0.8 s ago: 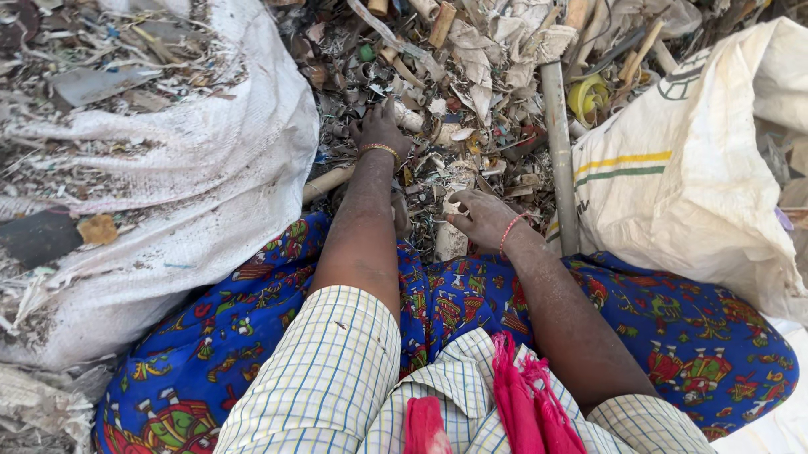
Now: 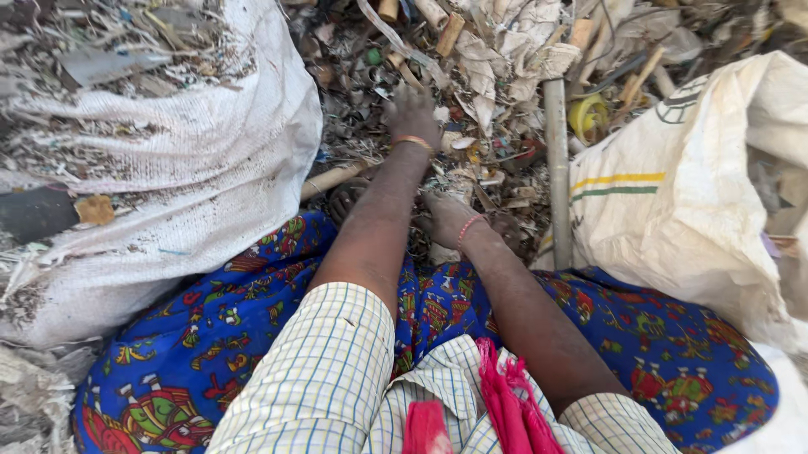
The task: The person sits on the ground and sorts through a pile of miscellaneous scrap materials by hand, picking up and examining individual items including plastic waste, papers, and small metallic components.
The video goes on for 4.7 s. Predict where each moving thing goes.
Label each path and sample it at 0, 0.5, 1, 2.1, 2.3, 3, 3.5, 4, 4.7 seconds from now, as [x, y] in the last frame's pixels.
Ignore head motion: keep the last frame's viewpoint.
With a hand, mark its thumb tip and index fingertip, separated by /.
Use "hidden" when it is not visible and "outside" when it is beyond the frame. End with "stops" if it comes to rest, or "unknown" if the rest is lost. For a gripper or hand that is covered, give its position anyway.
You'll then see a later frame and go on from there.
short tan pipe piece: [449, 34] hidden hidden [467, 120] [524, 174] [598, 292] [625, 270] [629, 261] [619, 270]
right hand: [421, 221]/[426, 204] [414, 218]/[414, 202] [419, 213]/[422, 199] [443, 173]/[454, 153] [485, 149]/[507, 121] [566, 196]/[538, 197] [540, 197]/[516, 167] [530, 194]/[512, 172] [565, 183]/[536, 177]

